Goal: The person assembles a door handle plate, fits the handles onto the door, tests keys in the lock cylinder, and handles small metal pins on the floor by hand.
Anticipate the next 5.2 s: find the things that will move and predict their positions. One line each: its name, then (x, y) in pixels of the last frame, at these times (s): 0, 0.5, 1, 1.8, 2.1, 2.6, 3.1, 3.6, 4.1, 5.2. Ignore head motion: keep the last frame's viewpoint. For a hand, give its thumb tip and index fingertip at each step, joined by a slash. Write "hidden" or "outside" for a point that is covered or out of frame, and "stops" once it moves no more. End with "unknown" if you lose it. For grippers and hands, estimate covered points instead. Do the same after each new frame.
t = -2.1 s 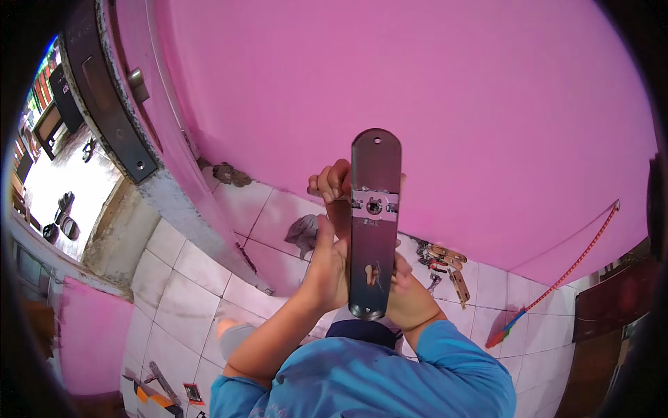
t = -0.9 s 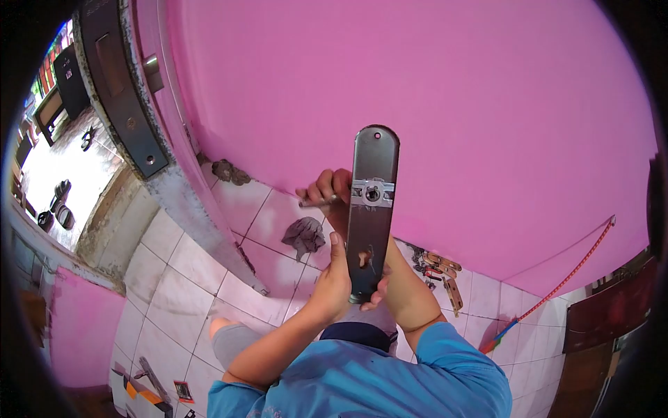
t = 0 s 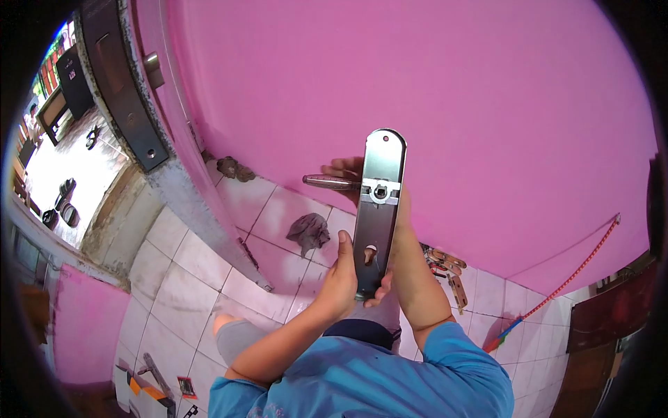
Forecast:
metal door handle plate with lever: (379, 212) (379, 215) (375, 226) (375, 225) (355, 217) (355, 216) (361, 214) (364, 212) (371, 212) (362, 231)
left hand: (337, 229)/(387, 261) (332, 235)/(387, 269) (325, 246)/(380, 281) (313, 244)/(386, 279) (304, 245)/(370, 265) (307, 252)/(367, 259) (322, 262)/(353, 251) (328, 257)/(332, 236) (337, 252)/(328, 236) (353, 266)/(307, 226)
right hand: (384, 166)/(353, 171) (424, 169)/(360, 153) (428, 212)/(344, 166) (423, 202)/(347, 169) (398, 215)/(422, 169) (373, 215)/(374, 192) (371, 216)/(378, 207) (371, 202)/(379, 199) (407, 198)/(392, 201) (399, 225)/(401, 217)

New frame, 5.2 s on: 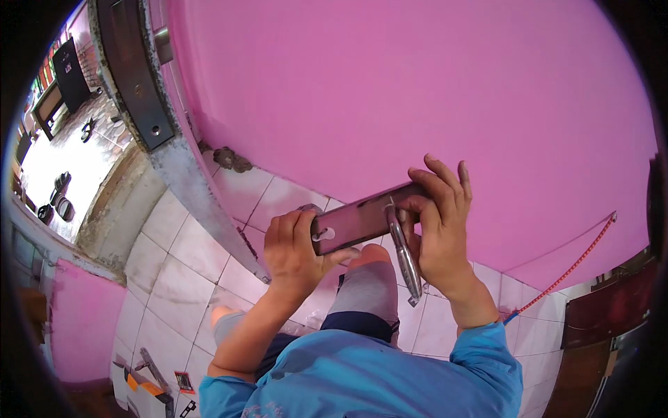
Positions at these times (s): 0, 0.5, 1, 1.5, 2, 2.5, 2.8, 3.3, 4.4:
metal door handle plate with lever: (367, 218) (366, 228) (361, 249) (375, 209) (375, 201) (360, 192) (357, 190) (356, 193) (371, 207)
left hand: (357, 255)/(311, 212) (350, 259)/(299, 213) (337, 282)/(320, 233) (349, 249)/(365, 238) (361, 243)/(362, 204) (351, 229)/(348, 199) (342, 218)/(353, 217) (348, 215)/(362, 205) (359, 193)/(387, 218)
right hand: (406, 212)/(408, 204) (399, 243)/(401, 220) (404, 237)/(399, 229) (429, 215)/(428, 190) (388, 209)/(389, 204) (374, 194)/(379, 187) (375, 219)/(388, 209) (374, 210)/(374, 188) (385, 192)/(382, 182)

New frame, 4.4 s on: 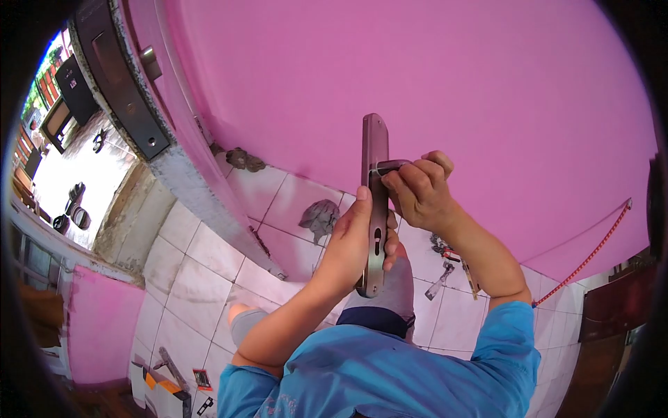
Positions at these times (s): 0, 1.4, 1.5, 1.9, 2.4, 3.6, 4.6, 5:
metal door handle plate with lever: (374, 201) (369, 190) (371, 187) (380, 199) (378, 185) (377, 186) (346, 202) (362, 180)
left hand: (360, 187)/(391, 212) (353, 205)/(375, 219) (355, 204)/(377, 216) (361, 214)/(389, 221) (366, 219)/(382, 197) (374, 228)/(361, 193) (311, 191)/(373, 194) (368, 224)/(350, 192)
right hand: (389, 185)/(384, 174) (416, 181)/(422, 172) (404, 191)/(416, 173) (404, 190)/(406, 184) (398, 192)/(401, 186) (388, 203)/(392, 191) (407, 191)/(395, 188) (418, 173)/(389, 154)

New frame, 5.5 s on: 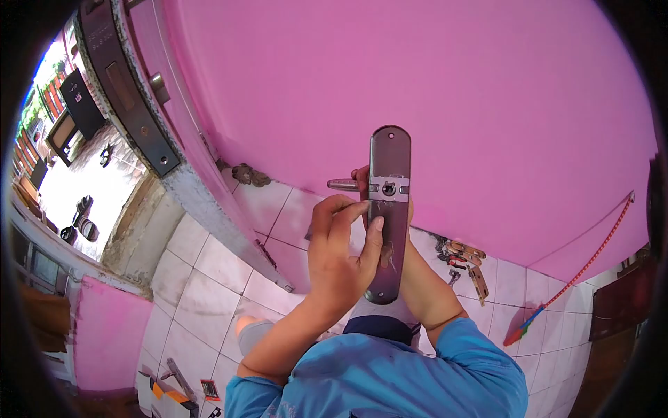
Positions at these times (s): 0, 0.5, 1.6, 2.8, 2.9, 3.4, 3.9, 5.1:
metal door handle plate with lever: (389, 213) (387, 217) (383, 216) (369, 216) (368, 216) (370, 206) (320, 137) (171, 26)
left hand: (375, 224)/(358, 198) (378, 206)/(381, 183) (370, 215)/(372, 198) (358, 221)/(356, 216) (359, 224)/(354, 218) (363, 272)/(357, 264) (209, 199)/(151, 194) (68, 49)/(82, 43)
right hand: (406, 171)/(372, 168) (385, 175)/(355, 178) (376, 179)/(354, 178) (398, 178)/(360, 167) (399, 179)/(361, 168) (404, 160)/(354, 169) (350, 72)/(322, 103) outside

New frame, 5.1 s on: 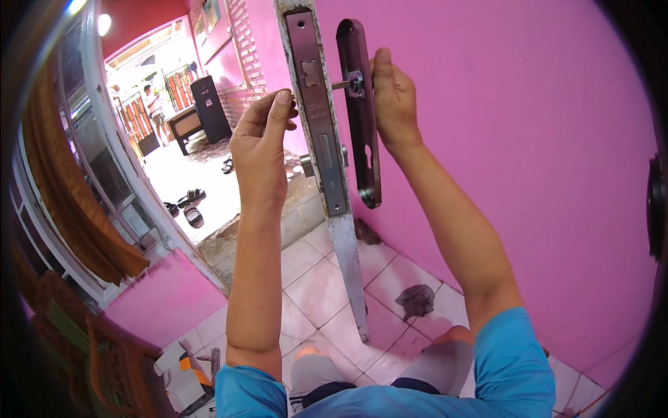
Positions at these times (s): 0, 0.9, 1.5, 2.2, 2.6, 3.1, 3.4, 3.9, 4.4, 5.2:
metal door handle plate with lever: (361, 115) (345, 112) (316, 120) (277, 128) (265, 129) (254, 131) stops
square metal spindle rod: (340, 85) hidden hidden hidden hidden hidden hidden hidden hidden (205, 125)
left hand: (282, 96)/(286, 93) (283, 94)/(289, 95) (258, 101)/(269, 98) (222, 128)/(242, 116) (233, 142)/(219, 128) (246, 148)/(205, 131) (266, 143)/(199, 120) (270, 143)/(194, 121) (270, 148)/(194, 129) (212, 180)/(197, 153)
right hand: (381, 52)/(358, 81) (360, 52)/(347, 79) (322, 86)/(323, 84) (279, 105)/(332, 80) (287, 174)/(286, 140) (270, 197)/(286, 138) (266, 206)/(284, 151) (285, 210)/(287, 176) (301, 189)/(298, 160) (293, 173)/(282, 149)

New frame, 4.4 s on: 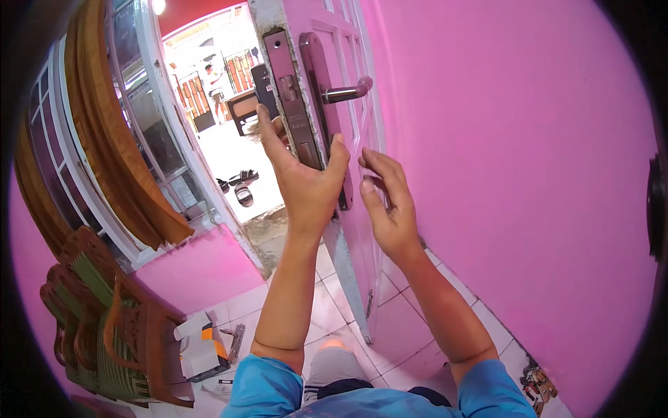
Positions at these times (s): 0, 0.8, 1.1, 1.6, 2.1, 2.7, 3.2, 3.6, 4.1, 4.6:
metal door handle plate with lever: (327, 118) (326, 122) (327, 123) (329, 120) (335, 115) (331, 116) (332, 118) (329, 121) (315, 123) (287, 126)
left hand: (340, 140)/(263, 111) (278, 163)/(263, 134) (274, 194)/(277, 168) (354, 216)/(302, 187) (260, 137)/(274, 121) (281, 106)/(292, 103) (268, 103)/(282, 103) (276, 102)/(289, 101) (290, 128)/(264, 120) (296, 132)/(260, 143)
right hand: (365, 184)/(366, 155) (360, 167)/(351, 142) (350, 175)/(340, 148) (332, 181)/(337, 146) (314, 199)/(339, 147) (309, 199)/(337, 146) (307, 200)/(341, 144) (305, 203)/(341, 143) (300, 203)/(336, 144) (308, 212)/(320, 156)

